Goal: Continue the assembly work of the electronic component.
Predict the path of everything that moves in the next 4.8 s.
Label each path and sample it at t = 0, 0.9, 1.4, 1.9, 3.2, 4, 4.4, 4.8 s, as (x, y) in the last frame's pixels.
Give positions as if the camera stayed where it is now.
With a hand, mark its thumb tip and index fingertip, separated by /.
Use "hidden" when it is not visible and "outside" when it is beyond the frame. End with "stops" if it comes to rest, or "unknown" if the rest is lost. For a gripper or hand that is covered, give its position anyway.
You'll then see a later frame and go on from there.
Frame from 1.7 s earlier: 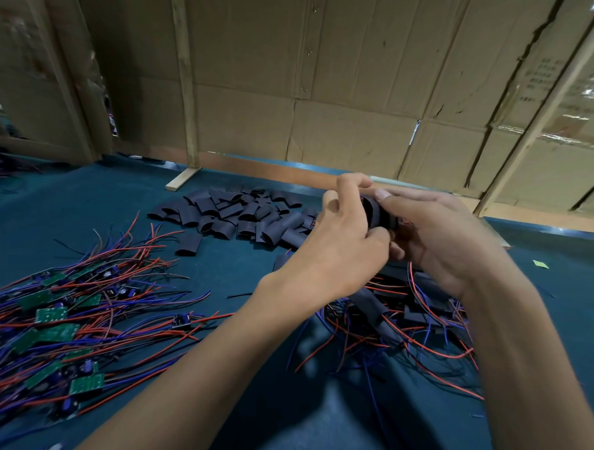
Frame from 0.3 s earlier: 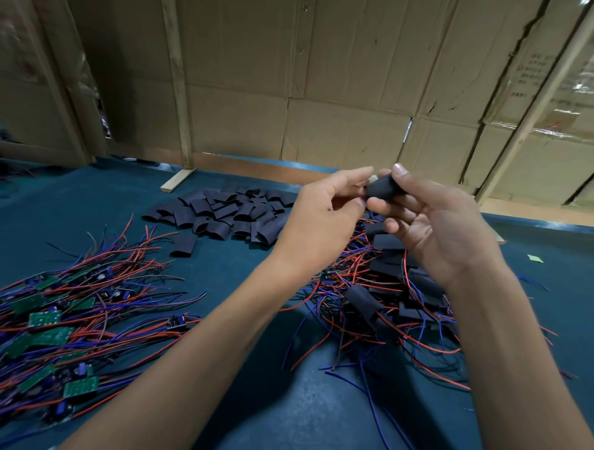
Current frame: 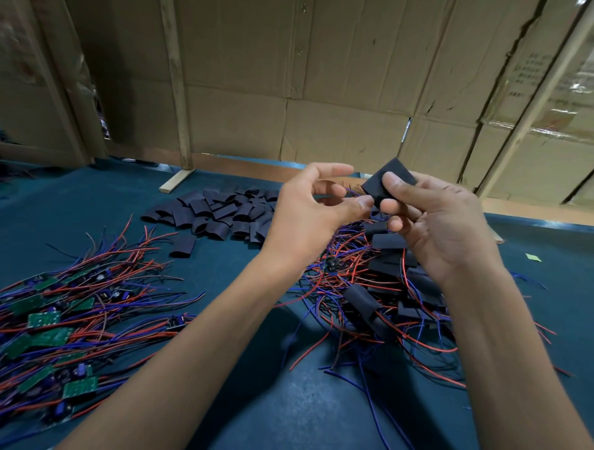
black heat shrink tube: (388, 182) (395, 192) (388, 193) (415, 185) (389, 187) (382, 186) (387, 184) (440, 252)
small wired circuit board: hidden (357, 198) (337, 192) (368, 206) (372, 189) (366, 185) (371, 182) hidden
left hand: (368, 203)/(350, 171) (340, 215)/(370, 180) (352, 206)/(337, 180) (373, 218)/(381, 197) (363, 199)/(364, 184) (356, 193)/(362, 177) (348, 177)/(356, 153) (167, 279)/(148, 268)
right hand: (386, 180)/(380, 179) (391, 174)/(403, 185) (382, 191)/(383, 180) (422, 172)/(421, 182) (384, 173)/(384, 183) (376, 172)/(380, 180) (383, 173)/(385, 174) (428, 246)/(442, 251)

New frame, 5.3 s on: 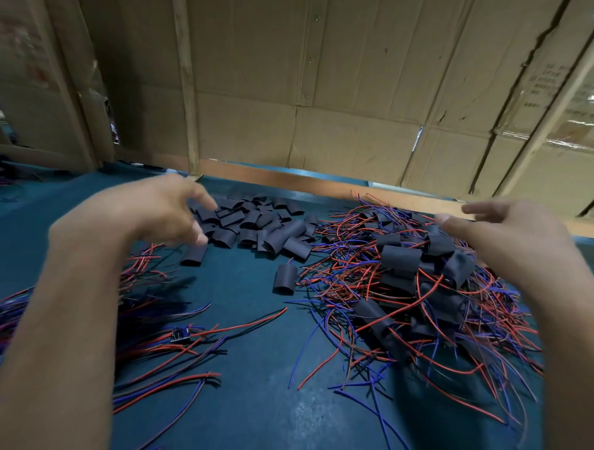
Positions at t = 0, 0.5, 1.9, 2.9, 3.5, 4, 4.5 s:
small wired circuit board: hidden (205, 282) (355, 208) (435, 232) (401, 258) hidden hidden
small wired circuit board: hidden (232, 291) (323, 382) stops
black heat shrink tube: (285, 279) (285, 279) (285, 279) (282, 271) (296, 219) (299, 197) (317, 188)
left hand: (204, 243)/(216, 210) (282, 209)/(300, 159) (357, 220)/(350, 236) (299, 252)/(295, 245) (300, 215)/(318, 202) (303, 195)/(312, 165) (316, 172)/(329, 174)
right hand: (433, 215)/(453, 212) (268, 268)/(283, 232) (361, 183)/(334, 223) (409, 200)/(388, 201) (357, 220)/(348, 233) (359, 234)/(342, 236) (356, 209)/(349, 212)

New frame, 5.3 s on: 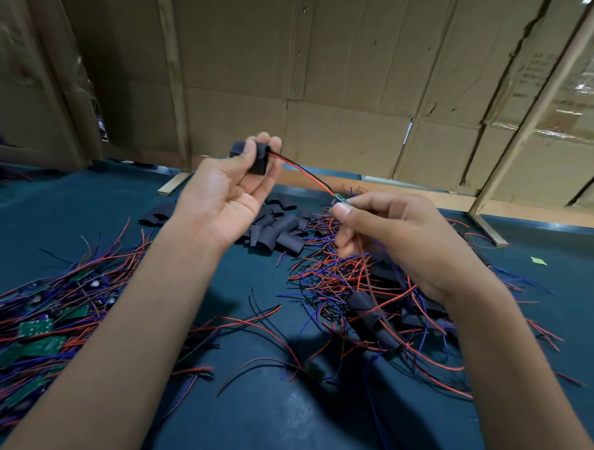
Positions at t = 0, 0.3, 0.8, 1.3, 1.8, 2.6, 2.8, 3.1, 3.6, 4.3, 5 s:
black heat shrink tube: (251, 156) (265, 160) (278, 167) (322, 183) (325, 181) (410, 235) (401, 246) hidden hidden hidden hidden
black heat shrink tube: hidden hidden hidden hidden hidden hidden hidden hidden (325, 213) (344, 199) (346, 191)
left hand: (263, 146)/(266, 141) (272, 143)/(274, 151) (287, 152)/(286, 157) (333, 172)/(341, 175) (336, 171)/(347, 177) (254, 255)/(253, 231) (260, 254)/(252, 248) (265, 258)/(258, 248) (326, 223)/(327, 178) (179, 294)/(160, 273) (240, 196)/(250, 199)
right hand: (338, 212)/(336, 220) (349, 197)/(327, 197) (328, 203)/(346, 200) (344, 200)/(343, 190) (352, 194)/(349, 188) (419, 251)/(418, 223) (396, 242)/(399, 201) (307, 261)/(303, 236) (325, 205)/(308, 210) (352, 217)/(341, 195) (353, 196)/(340, 196)

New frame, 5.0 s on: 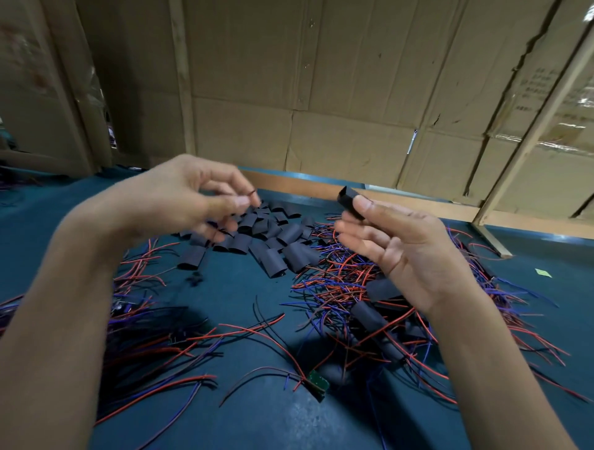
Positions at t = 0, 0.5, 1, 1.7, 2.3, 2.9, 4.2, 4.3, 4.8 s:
black heat shrink tube: (352, 202) (362, 194) (317, 255) (355, 207) (368, 219) (367, 211) (353, 208) (351, 207) (356, 206)
small wired circuit board: (195, 278) (250, 258) (301, 238) (309, 172) (261, 151) (262, 153) (340, 196) stops
left hand: (248, 206)/(257, 209) (323, 167)/(336, 171) (272, 122)/(286, 117) (309, 151)/(329, 160) (257, 131)/(280, 134) (258, 132)/(278, 133) (340, 186)/(334, 196) (339, 187)/(332, 193) (339, 186)/(337, 196)
right hand: (359, 208)/(345, 208) (364, 204)/(355, 196) (324, 266)/(307, 250) (361, 212)/(337, 210) (373, 226)/(363, 220) (378, 217)/(359, 212) (345, 219)/(357, 201) (343, 220)/(356, 202) (349, 218)/(361, 200)

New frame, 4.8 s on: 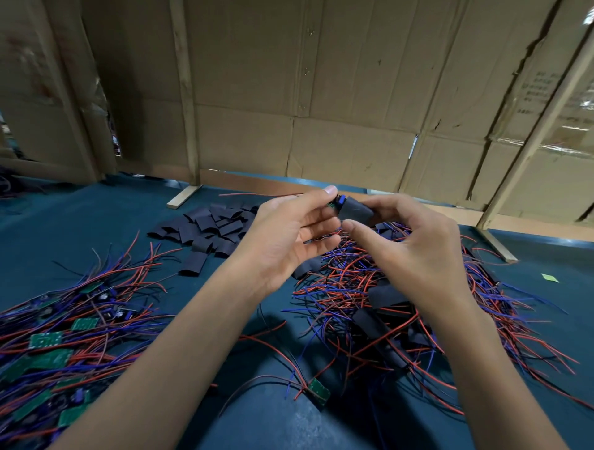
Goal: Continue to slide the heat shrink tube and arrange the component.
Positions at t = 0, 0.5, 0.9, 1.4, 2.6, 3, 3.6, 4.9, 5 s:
black heat shrink tube: (355, 212) (356, 213) (351, 216) (368, 197) hidden hidden hidden hidden hidden
small wired circuit board: (338, 200) (339, 202) (345, 199) (354, 194) hidden hidden hidden hidden hidden
black heat shrink tube: hidden hidden hidden hidden hidden (219, 174) (265, 200) (285, 217) (284, 216)
small wired circuit board: hidden hidden hidden hidden (188, 353) (245, 274) (378, 179) (409, 186) (401, 188)
left hand: (338, 192)/(336, 202) (338, 194)/(343, 204) (346, 208)/(341, 211) (320, 251)/(320, 238) (230, 210)/(225, 195) (227, 182)/(225, 156) (262, 217)/(275, 180) (284, 236)/(300, 198) (285, 234)/(300, 200)
right hand: (349, 224)/(360, 205) (351, 223)/(362, 205) (346, 226)/(355, 203) (365, 216)/(365, 194) (230, 359)/(222, 349) (287, 277)/(282, 278) (419, 193)/(415, 190) (454, 195)/(448, 193) (445, 194)/(440, 195)

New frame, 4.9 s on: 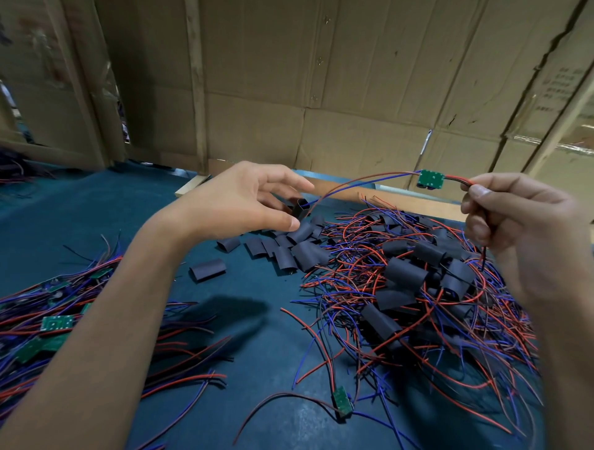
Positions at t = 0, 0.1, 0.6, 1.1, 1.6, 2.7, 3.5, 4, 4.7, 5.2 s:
black heat shrink tube: (299, 208) (298, 207) (371, 261) (391, 240) (369, 227) (352, 205) (379, 210) hidden hidden hidden
small wired circuit board: (430, 180) (421, 182) (446, 153) (402, 157) (382, 194) (375, 197) hidden hidden hidden hidden
black heat shrink tube: hidden hidden hidden hidden hidden hidden hidden (285, 248) (236, 136) (297, 181)
left hand: (297, 227)/(315, 189) (298, 226)/(314, 191) (364, 278)/(384, 232) (384, 252)/(391, 198) (362, 234)/(357, 173) (351, 219)/(360, 157) (354, 207)/(343, 166) (306, 255)/(290, 253) (227, 112)/(266, 115) (304, 187)/(314, 188)
right hand: (474, 191)/(469, 189) (466, 190)/(461, 190) (469, 180)/(459, 175) (428, 181)/(411, 184) (391, 182)/(360, 203) (385, 199)/(383, 187) (402, 209)/(396, 211) (527, 204)/(553, 211) (226, 341)/(227, 336) (351, 237)/(348, 231)

